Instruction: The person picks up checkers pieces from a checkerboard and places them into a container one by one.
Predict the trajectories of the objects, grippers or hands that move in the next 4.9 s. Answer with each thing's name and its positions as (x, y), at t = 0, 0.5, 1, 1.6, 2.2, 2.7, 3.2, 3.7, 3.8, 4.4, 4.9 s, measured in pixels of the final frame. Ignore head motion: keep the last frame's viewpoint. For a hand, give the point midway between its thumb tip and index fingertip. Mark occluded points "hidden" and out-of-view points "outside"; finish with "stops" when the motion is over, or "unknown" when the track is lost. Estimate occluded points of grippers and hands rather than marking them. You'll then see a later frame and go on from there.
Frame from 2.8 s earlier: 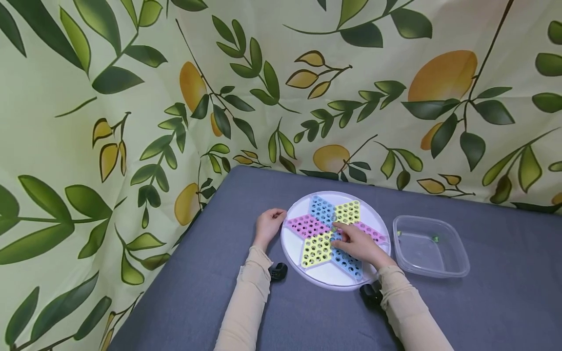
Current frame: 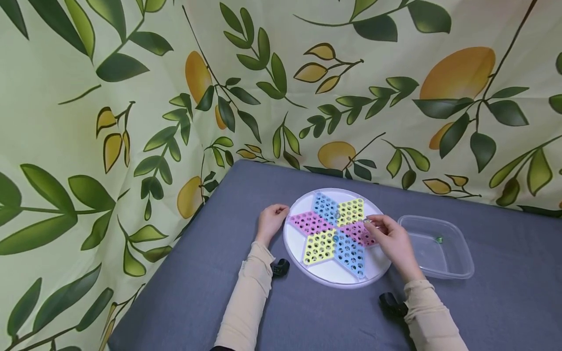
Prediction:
yellow-green glass marble: (365, 219) (360, 222) (376, 210) (411, 214) (414, 225) (448, 256) stops
right hand: (370, 222) (366, 226) (384, 214) (418, 216) (422, 225) (425, 223) (400, 217) (357, 225) (350, 227) (340, 238) (336, 241)

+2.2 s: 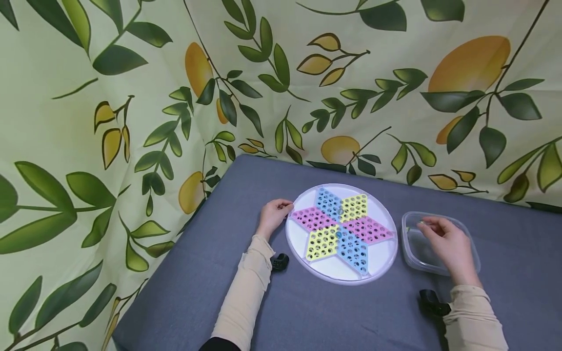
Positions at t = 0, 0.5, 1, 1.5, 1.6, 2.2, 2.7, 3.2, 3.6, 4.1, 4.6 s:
yellow-green glass marble: (420, 223) (456, 257) stops
blue glass marble: hidden hidden hidden hidden hidden hidden (339, 235) (339, 233) (338, 232) (343, 229) (367, 220)
right hand: (427, 222) (430, 220) (405, 214) (360, 222) (353, 224) (343, 235) (339, 238) (341, 238) (341, 235) (347, 231) (372, 220)

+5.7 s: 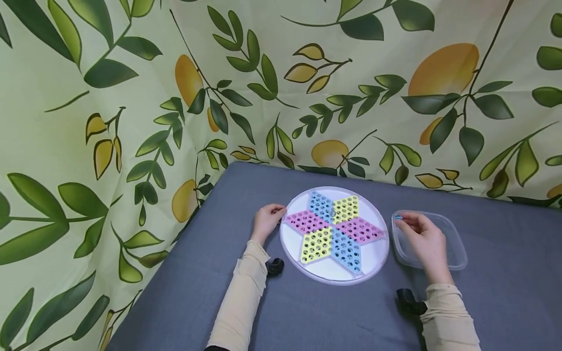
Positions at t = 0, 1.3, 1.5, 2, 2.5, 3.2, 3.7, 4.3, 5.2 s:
blue glass marble: (399, 217) hidden hidden (418, 230) stops
white glass marble: hidden hidden hidden hidden hidden (334, 213) (334, 212) (336, 205) (356, 204)
right hand: (404, 219) (402, 213) (384, 210) (340, 209) (337, 212) (336, 215) (337, 213) (340, 205) (360, 205)

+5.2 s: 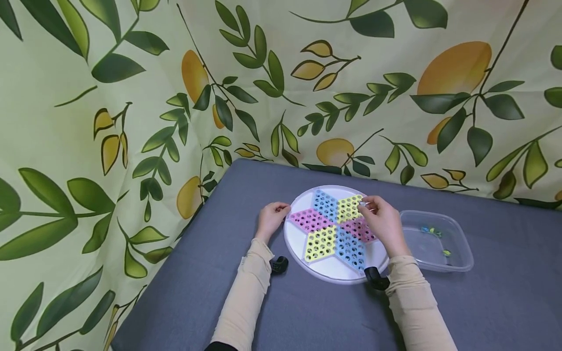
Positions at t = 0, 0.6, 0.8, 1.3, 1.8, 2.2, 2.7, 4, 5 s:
white glass marble: (362, 204) (360, 209) hidden hidden hidden hidden (325, 212) (387, 199) (407, 225)
right hand: (366, 204) (365, 209) (362, 211) (367, 206) (359, 205) (341, 203) (328, 211) (391, 200) (415, 224)

